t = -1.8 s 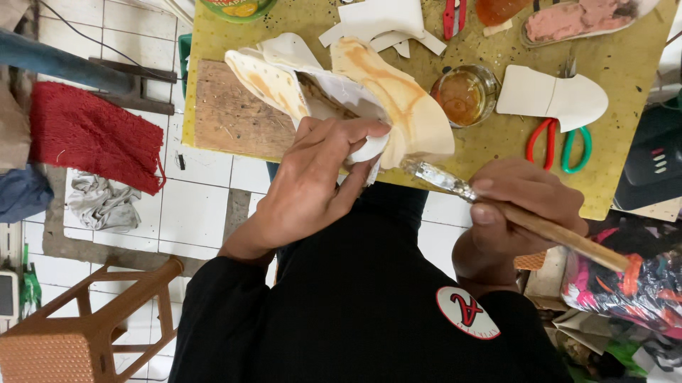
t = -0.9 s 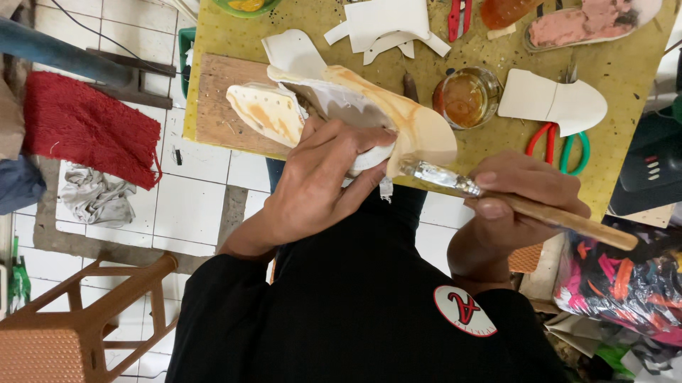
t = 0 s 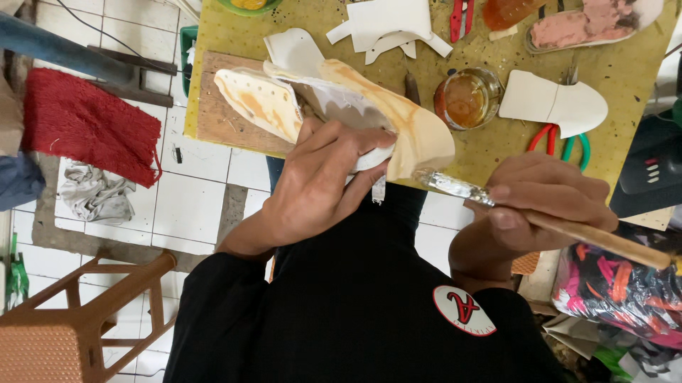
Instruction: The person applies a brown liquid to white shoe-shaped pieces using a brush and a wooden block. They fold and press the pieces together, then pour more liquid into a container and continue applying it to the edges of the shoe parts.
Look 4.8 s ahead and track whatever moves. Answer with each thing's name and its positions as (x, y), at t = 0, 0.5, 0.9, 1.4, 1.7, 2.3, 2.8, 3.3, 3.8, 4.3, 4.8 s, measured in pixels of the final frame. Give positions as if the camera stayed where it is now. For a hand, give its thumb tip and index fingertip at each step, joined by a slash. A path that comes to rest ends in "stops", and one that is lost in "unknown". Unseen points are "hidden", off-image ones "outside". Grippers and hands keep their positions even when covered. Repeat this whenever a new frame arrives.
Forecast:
cream glue-stained shoe upper: (357, 112) (354, 104) (355, 108) (351, 117) (346, 122) (342, 123) (344, 124) (342, 125) (342, 125) (349, 121) (353, 121)
wooden-handled glue brush: (538, 218) (528, 209) (527, 224) (512, 210) (530, 223) (528, 244) (517, 228) (522, 246) (512, 244) (583, 144) (520, 112)
left hand: (384, 161)/(385, 139) (389, 160)/(392, 152) (380, 156)/(387, 144) (392, 161)/(382, 144) (395, 171)/(383, 146) (395, 168)/(383, 152) (394, 176)/(386, 157) (390, 175)/(385, 161) (386, 173)/(381, 159) (363, 177)/(357, 159) (362, 175)/(360, 170)
right hand: (486, 207)/(494, 198) (486, 198)/(491, 181) (482, 218)/(489, 199) (480, 209)/(488, 184) (490, 220)/(495, 198) (470, 231)/(479, 214) (474, 219)/(483, 203) (463, 233)/(476, 218) (461, 232)/(470, 216) (546, 127)/(557, 127) (504, 106)/(505, 108)

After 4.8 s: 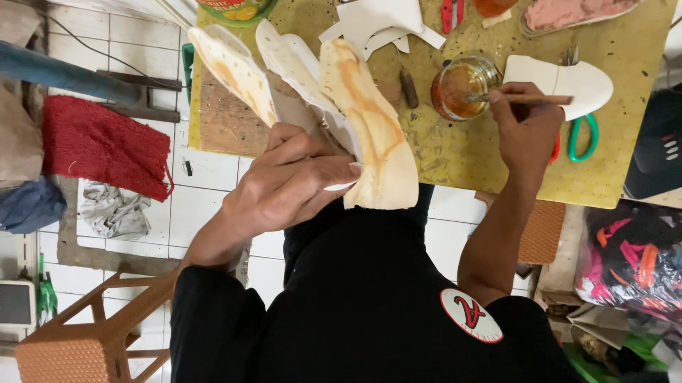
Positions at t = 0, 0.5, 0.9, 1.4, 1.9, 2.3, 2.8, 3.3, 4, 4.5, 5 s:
cream glue-stained shoe upper: (341, 119) (336, 118) (343, 109) (337, 109) (343, 109) (343, 107) (345, 108) (345, 108) (344, 110) (346, 118) (327, 121)
wooden-handled glue brush: (517, 98) (585, 121) (536, 226) (531, 229) (513, 242) (499, 247) (500, 241) (500, 246) (489, 253) (507, 240) (501, 248)
left hand: (354, 172)/(351, 167) (349, 156)/(361, 171) (356, 153)/(370, 176) (352, 153)/(365, 177) (354, 151)/(368, 175) (360, 157)/(371, 171) (358, 153)/(369, 168) (361, 154)/(369, 167) (359, 153)/(366, 169) (374, 171)/(367, 171) (357, 157)/(355, 172)
right hand: (500, 93)/(501, 95) (614, 111)/(587, 113) (490, 221)/(521, 201) (470, 217)/(481, 199) (454, 221)/(468, 209) (448, 225)/(460, 215) (451, 232)/(462, 217) (449, 230)/(458, 222) (446, 230)/(452, 224) (459, 234)/(472, 218) (452, 229)/(463, 219)

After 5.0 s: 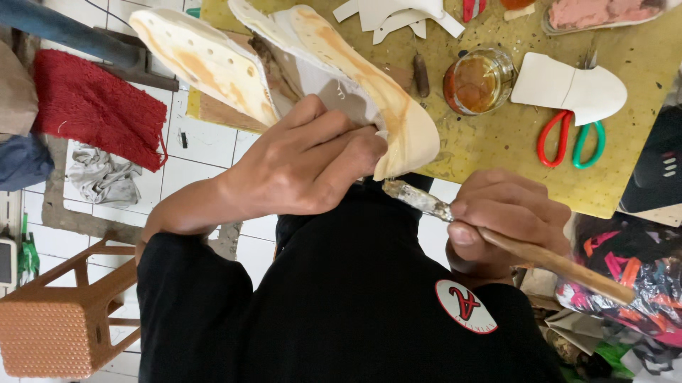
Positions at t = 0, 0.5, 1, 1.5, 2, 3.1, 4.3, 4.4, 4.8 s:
cream glue-stained shoe upper: (341, 90) (336, 96) (342, 97) (344, 103) (347, 101) (347, 99) (369, 87) (372, 85) (368, 96)
wooden-handled glue brush: (506, 243) (521, 231) (508, 239) (527, 237) (517, 243) (511, 248) (578, 146) (577, 146) (521, 114)
left hand: (369, 133)/(366, 149) (378, 140)/(371, 157) (377, 145)/(371, 154) (382, 157)/(366, 152) (391, 166)/(369, 153) (376, 143)/(373, 154) (382, 136)/(373, 110) (385, 135)/(380, 117) (377, 132)/(372, 117)
right hand: (458, 219)/(469, 210) (470, 217)/(476, 204) (458, 213)/(465, 208) (475, 222)/(487, 211) (460, 222)/(466, 213) (457, 228)/(467, 215) (558, 124)/(557, 128) (551, 120)/(549, 125) (501, 99)/(501, 101)

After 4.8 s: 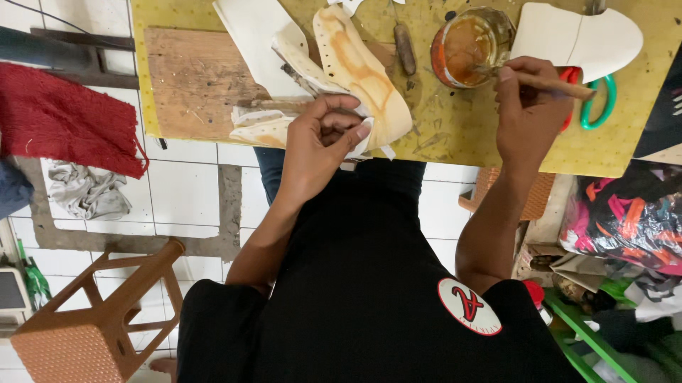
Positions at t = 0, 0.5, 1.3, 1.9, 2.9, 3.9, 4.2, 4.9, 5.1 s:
cream glue-stained shoe upper: (352, 85) (342, 93) (354, 96) (351, 99) (351, 104) (350, 107) (351, 107) (349, 113) (349, 113)
wooden-handled glue brush: (533, 81) (558, 90) (470, 160) (470, 145) (469, 149) (456, 172) (453, 174) (474, 153) (474, 153)
left hand: (368, 127)/(359, 108) (360, 130)/(358, 132) (369, 130)/(361, 129) (367, 135)/(361, 137) (370, 143)/(361, 145) (371, 145)/(361, 148) (371, 146)/(362, 148) (363, 153)/(365, 146) (361, 153)/(363, 145)
right hand: (508, 66)/(508, 67) (555, 68)/(535, 89) (421, 149)/(427, 147) (421, 134)/(426, 135) (415, 144)/(424, 141) (408, 153)/(420, 153) (407, 161)/(417, 159) (424, 151)/(429, 150) (424, 152)/(432, 146)

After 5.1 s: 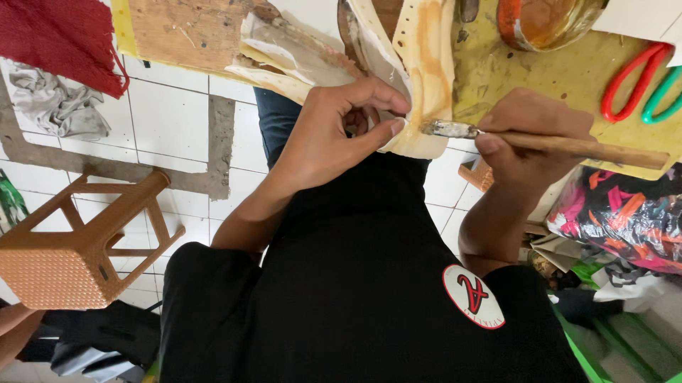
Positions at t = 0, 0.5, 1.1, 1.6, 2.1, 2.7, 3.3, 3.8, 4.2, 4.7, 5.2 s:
cream glue-stained shoe upper: (396, 66) (393, 67) (394, 68) (394, 68) (396, 66) (398, 66) (401, 71) (390, 96) (356, 134) (268, 179) (277, 183)
wooden-handled glue brush: (543, 144) (531, 134) (519, 138) (507, 151) (511, 165) (549, 136) (543, 111) (486, 61) (475, 86) (390, 177) (417, 253)
left hand: (402, 122)/(406, 113) (396, 126)/(403, 105) (391, 125)/(403, 105) (393, 125)/(404, 105) (392, 123)/(406, 103) (398, 123)/(409, 103) (398, 126)/(408, 105) (382, 144)/(397, 130) (328, 144)/(341, 117) (310, 272)/(342, 187) (295, 200)/(265, 155)
right hand: (480, 133)/(487, 124) (471, 118)/(478, 115) (462, 114)/(469, 116) (446, 129)/(458, 132) (446, 150)/(457, 145) (483, 125)/(489, 120) (479, 97)/(485, 91) (447, 65)/(461, 53) (403, 106)/(454, 81) (321, 156)/(368, 152) (357, 219)/(406, 250)

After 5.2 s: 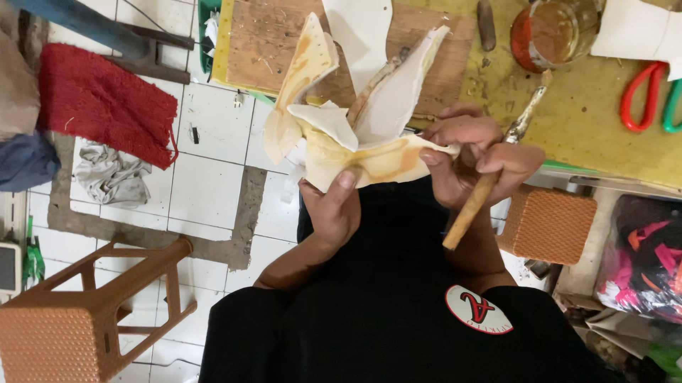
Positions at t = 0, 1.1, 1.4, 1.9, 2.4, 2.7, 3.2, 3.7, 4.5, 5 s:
cream glue-stained shoe upper: (346, 138) (392, 113) (388, 105) (395, 91) (396, 90) (402, 97) (400, 99) (392, 112) (402, 98) (404, 92)
wooden-handled glue brush: (496, 165) (631, 42) (615, 60) (660, 79) (635, 100) (495, 176) (497, 157) (476, 176) (488, 165) (505, 153)
left hand: (353, 176)/(327, 137) (407, 127)/(350, 82) (400, 122)/(341, 81) (417, 112)/(386, 84) (426, 114)/(416, 96) (430, 122)/(409, 95) (428, 127)/(414, 102) (420, 144)/(411, 118) (427, 125)/(411, 98) (429, 123)/(415, 95)
right hand: (429, 146)/(483, 164) (618, 25)/(605, 31) (594, 44)/(588, 40) (645, 56)/(635, 66) (656, 116)/(644, 96) (467, 180)/(496, 163) (464, 154)/(488, 140) (448, 167)/(462, 155) (459, 158)/(473, 147) (470, 152)/(482, 142)

